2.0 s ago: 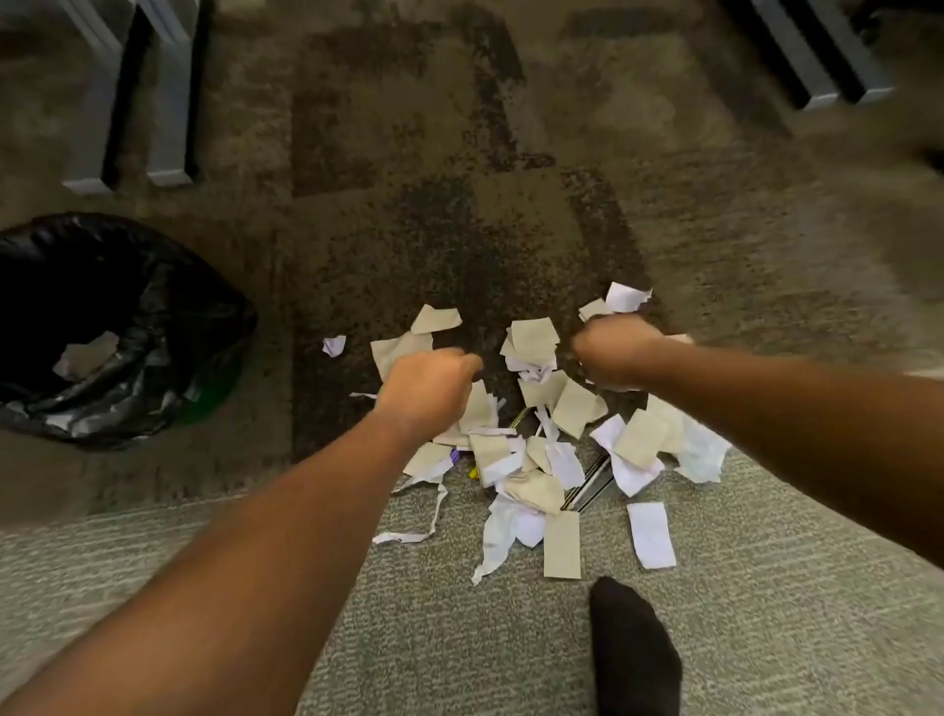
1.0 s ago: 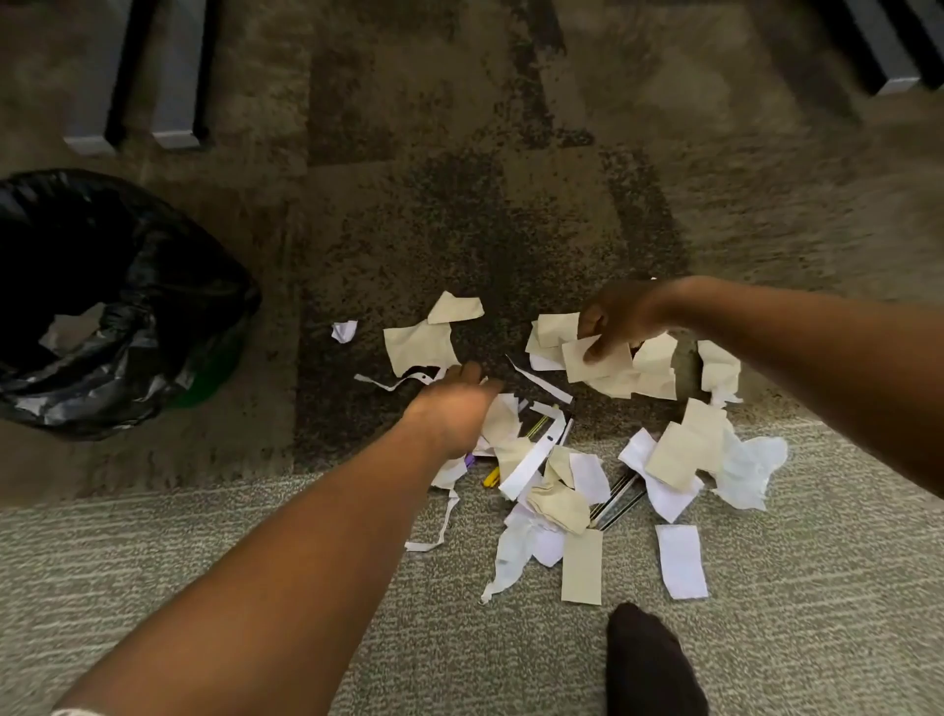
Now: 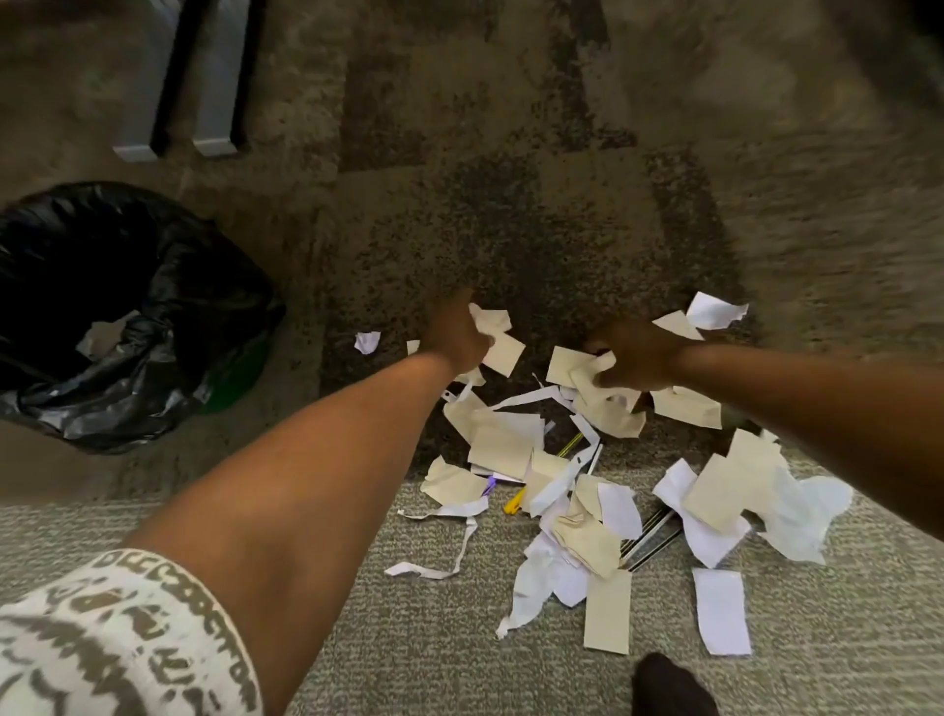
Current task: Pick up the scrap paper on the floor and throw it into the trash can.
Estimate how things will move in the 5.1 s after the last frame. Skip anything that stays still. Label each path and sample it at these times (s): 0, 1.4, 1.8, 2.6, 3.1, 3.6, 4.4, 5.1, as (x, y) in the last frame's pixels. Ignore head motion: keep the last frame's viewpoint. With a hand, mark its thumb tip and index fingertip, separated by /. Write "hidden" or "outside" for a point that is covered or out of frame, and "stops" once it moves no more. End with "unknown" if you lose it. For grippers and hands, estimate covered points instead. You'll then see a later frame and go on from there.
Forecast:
bunch of beige paper scraps: (497, 343) (379, 291) (268, 265) outside (96, 338) stops
bunch of beige paper scraps: (593, 378) (502, 350) (434, 298) (11, 199) hidden hidden hidden hidden
bunch of beige and white scraps: (500, 449) (500, 449) (500, 449) (500, 449) (500, 449) (500, 449) (500, 449) (502, 468)
left hand: (492, 337)/(469, 292) (369, 293)/(347, 247) (253, 262)/(235, 225) outside (15, 254)/(5, 262) (235, 297)/(222, 291) (354, 373)/(337, 330) (438, 435)/(453, 369)
right hand: (593, 377)/(583, 349) (503, 334)/(487, 320) (426, 286)/(423, 266) outside/(2, 193) (142, 204)/(141, 210) (351, 343)/(334, 298) (434, 361)/(433, 348) (502, 452)/(485, 437)

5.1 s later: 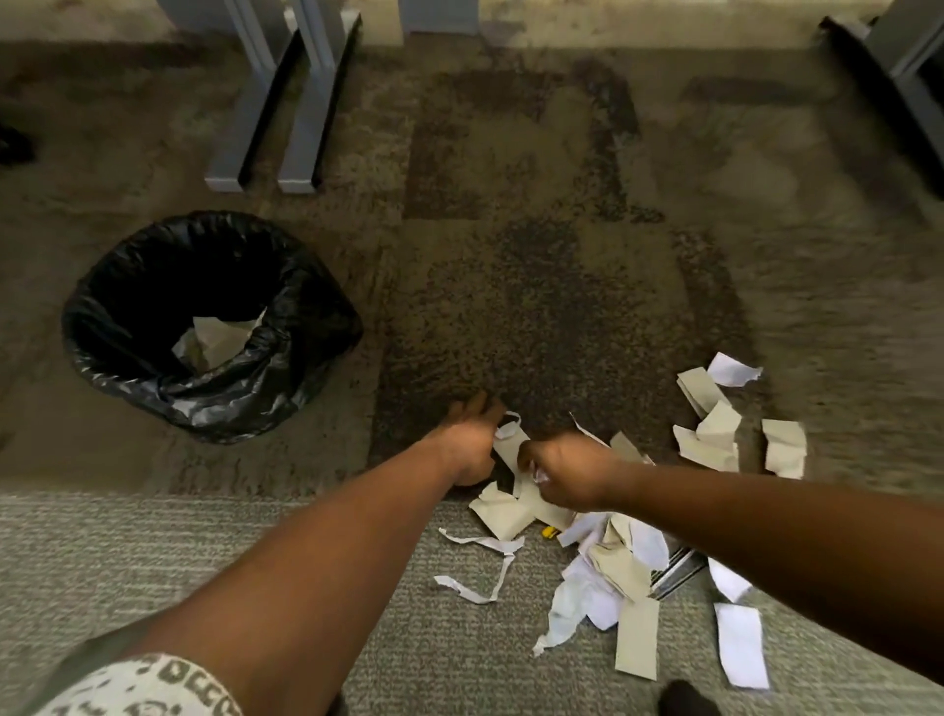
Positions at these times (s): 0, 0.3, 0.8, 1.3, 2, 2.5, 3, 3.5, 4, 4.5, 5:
beige scrap with thin white strip: (509, 443) (527, 456) (547, 431) (602, 455) (583, 412) (483, 318) (239, 213) (232, 325) stops
bunch of beige and white scraps: (543, 495) (573, 471) (642, 483) (690, 461) (714, 468) (576, 344) (307, 210) (227, 310) hidden hidden hidden
bunch of beige paper pieces: hidden hidden hidden hidden hidden (586, 516) (586, 516) (586, 516) (586, 516) (586, 516) (594, 481)
left hand: (486, 458)/(502, 400) (509, 480)/(530, 417) (526, 428)/(530, 429) (585, 441)/(590, 432) (563, 405)/(569, 402) (451, 317)/(451, 313) (160, 224)/(167, 227) (118, 280)/(140, 262) (367, 288)/(375, 280) (479, 415)/(501, 399) (502, 518)/(522, 493)
right hand: (546, 479)/(528, 464) (566, 449)/(550, 441) (639, 454)/(630, 449) (688, 435)/(681, 421) (712, 445)/(690, 428) (569, 320)/(559, 298) (310, 173)/(309, 146) (210, 235)/(224, 201) (454, 301)/(463, 308) (576, 503)/(560, 477) (599, 481)/(592, 465)

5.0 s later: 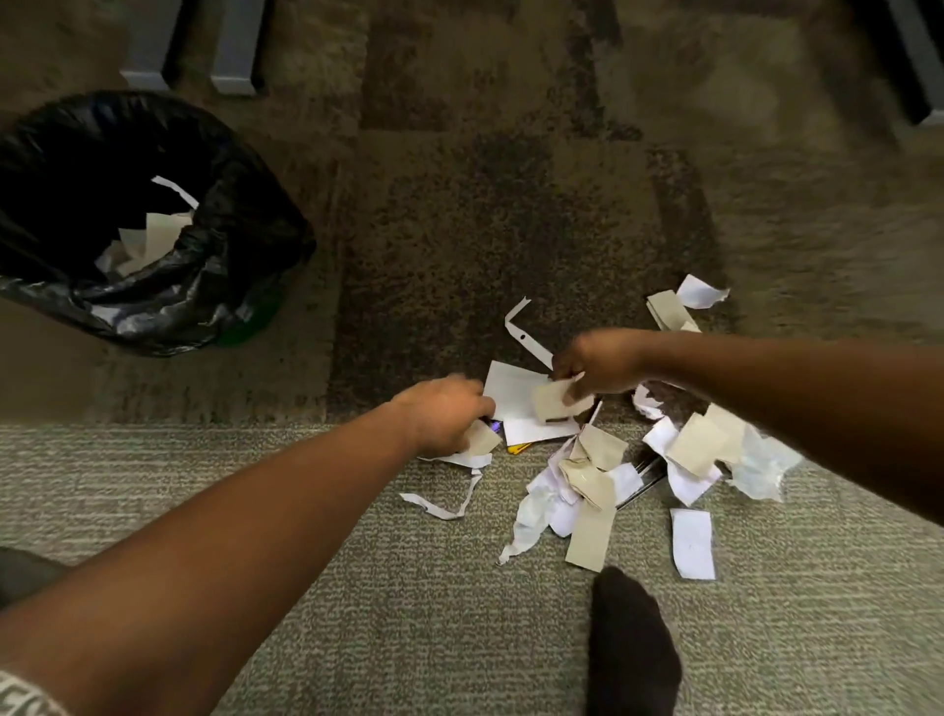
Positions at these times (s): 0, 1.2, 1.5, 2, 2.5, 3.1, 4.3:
bunch of white and beige scraps: (478, 437) (530, 409) (537, 395) (538, 391) (544, 369) (619, 368) (564, 317)
bunch of beige paper pieces: (561, 399) (671, 373) (660, 374) (654, 361) (699, 315) (675, 349) (710, 290)
left hand: (469, 437)/(489, 414) (532, 430)/(538, 418) (536, 398)/(530, 385) (530, 388)/(544, 358) (531, 362)/(533, 338) (619, 365)/(623, 314) (558, 315)/(549, 306)
right hand: (565, 398)/(559, 384) (676, 389)/(668, 346) (671, 388)/(675, 375) (657, 367)/(653, 359) (681, 333)/(699, 315) (679, 349)/(690, 321) (709, 298)/(714, 292)

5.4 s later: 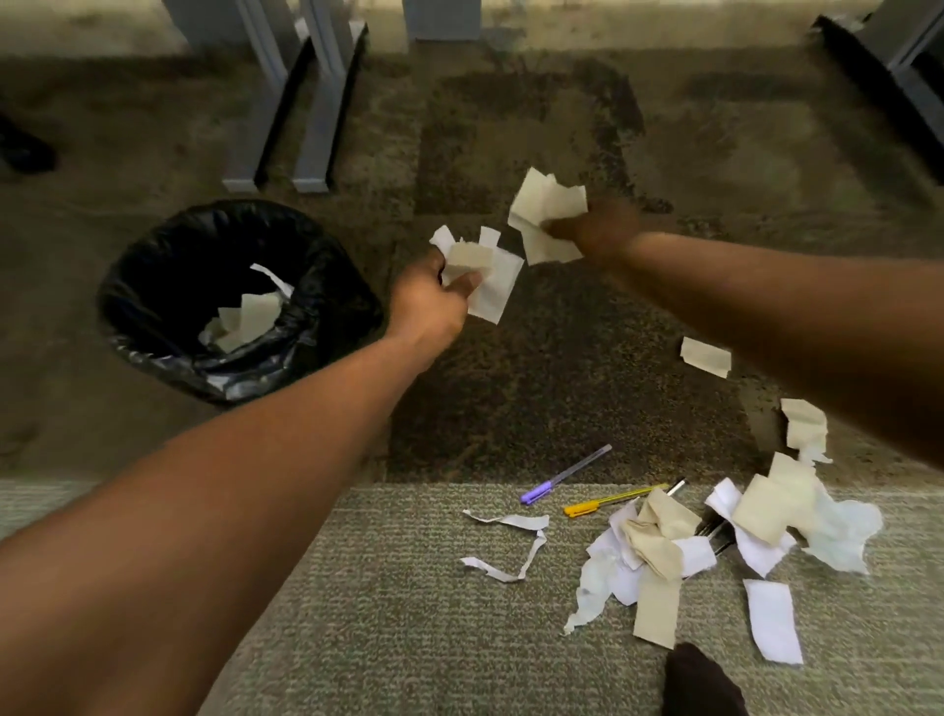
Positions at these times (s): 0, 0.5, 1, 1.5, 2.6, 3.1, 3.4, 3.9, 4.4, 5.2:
bunch of white and beige scraps: (479, 270) (201, 200) (223, 267) (242, 325) hidden hidden hidden hidden hidden hidden
bunch of beige paper pieces: (547, 216) (326, 148) hidden hidden hidden hidden hidden hidden hidden hidden
crumpled beige and white scraps: (655, 540) (655, 540) (655, 540) (655, 540) (666, 534) (678, 501) (687, 430) (721, 362) (721, 385) (687, 440)
beige scraps with white tissue: (776, 497) (776, 497) (776, 497) (776, 497) (764, 528) (808, 428) (805, 427) (817, 421) (804, 524) (744, 525)
folded beige paper scrap: (706, 356) (706, 356) (706, 356) (706, 356) (706, 356) (706, 356) (706, 356) (725, 363) (744, 371) (728, 375)
left hand: (475, 267)/(460, 250) (212, 200)/(205, 208) (245, 258)/(241, 230) (481, 296)/(487, 282) (692, 521)/(668, 478) (672, 503)/(674, 473) (689, 440)/(691, 412) (722, 367)/(716, 343) (720, 388)/(713, 364) (687, 450)/(696, 429)
right hand: (544, 218)/(565, 201) (314, 148)/(332, 150) (302, 229)/(319, 212) (550, 344)/(552, 336) (769, 494)/(758, 479) (827, 410)/(825, 413) (809, 425)/(830, 428) (830, 423)/(833, 414) (811, 516)/(813, 506) (744, 509)/(707, 480)

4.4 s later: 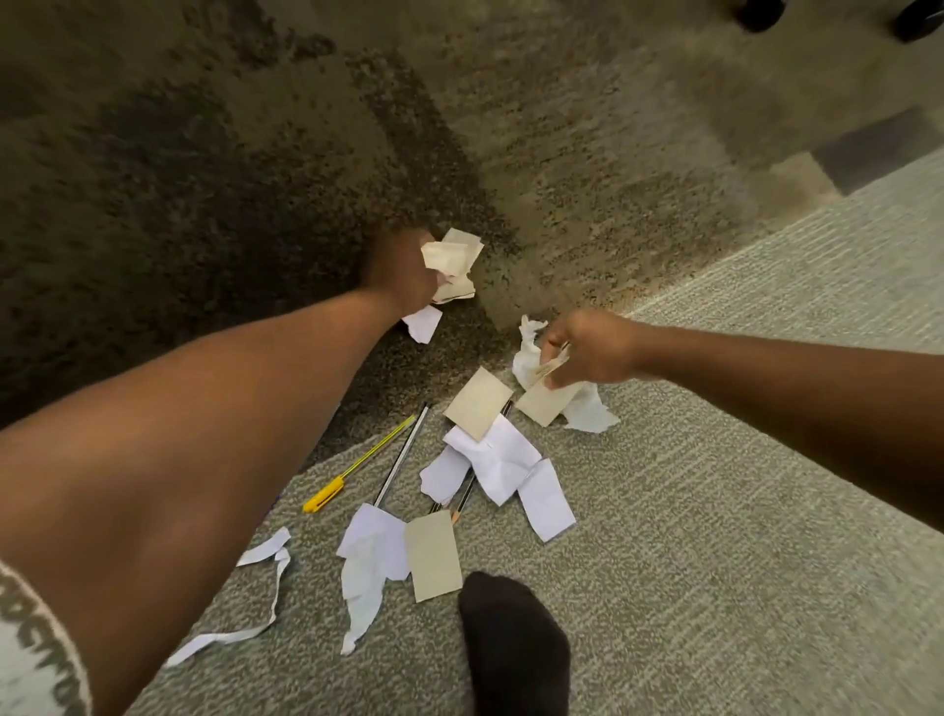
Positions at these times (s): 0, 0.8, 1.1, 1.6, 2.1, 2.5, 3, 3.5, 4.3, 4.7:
crumpled beige and white scraps: (447, 270) (413, 361) (434, 340) (447, 320) (382, 294) (138, 241) outside outside stops
beige scraps with white tissue: (553, 388) (501, 420) (524, 410) (571, 389) (502, 330) (254, 241) outside outside outside outside
left hand: (443, 276)/(430, 248) (409, 378)/(413, 347) (434, 358)/(433, 329) (451, 327)/(451, 313) (380, 296)/(379, 280) (123, 244)/(131, 223) outside outside outside (193, 434)/(204, 374)
right hand: (550, 385)/(551, 373) (490, 409)/(454, 389) (509, 402)/(489, 380) (566, 379)/(553, 365) (499, 326)/(491, 312) (231, 229)/(237, 196) outside unknown

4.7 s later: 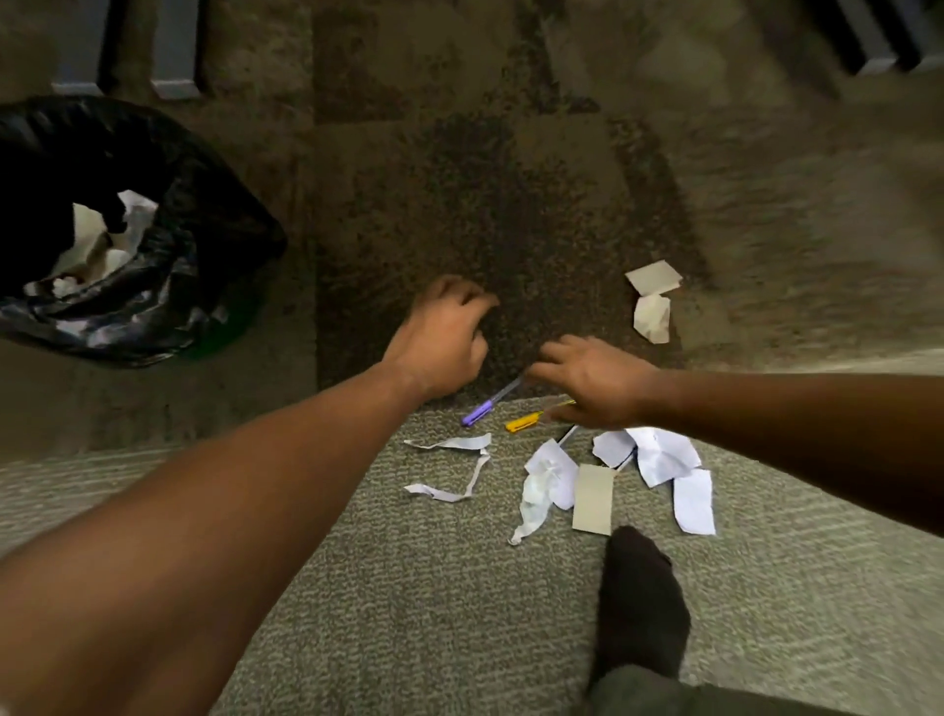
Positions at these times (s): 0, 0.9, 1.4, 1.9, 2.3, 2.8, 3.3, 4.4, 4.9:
beige card with white scraps: (593, 499) (593, 499) (593, 499) (615, 506) (599, 525) (699, 527) (695, 530) (628, 398) (601, 331)
bunch of white paper scraps: (544, 483) (549, 471) (608, 435) (681, 425) (676, 433) (674, 344) (646, 323) (651, 281) (635, 261)
left hand: (479, 336)/(492, 301) (496, 473)/(488, 446) (555, 444)/(547, 435) (601, 513)/(618, 486) (627, 501)/(630, 503) (716, 497)/(716, 483) (697, 493)/(709, 489) (613, 370)/(614, 364) (589, 319)/(580, 314)
right hand: (545, 422)/(526, 381) (548, 460)/(547, 449) (606, 420)/(590, 399) (681, 429)/(675, 415) (685, 422)/(671, 401) (688, 336)/(692, 328) (652, 315)/(665, 300) (655, 277)/(664, 263) (639, 260)/(648, 246)

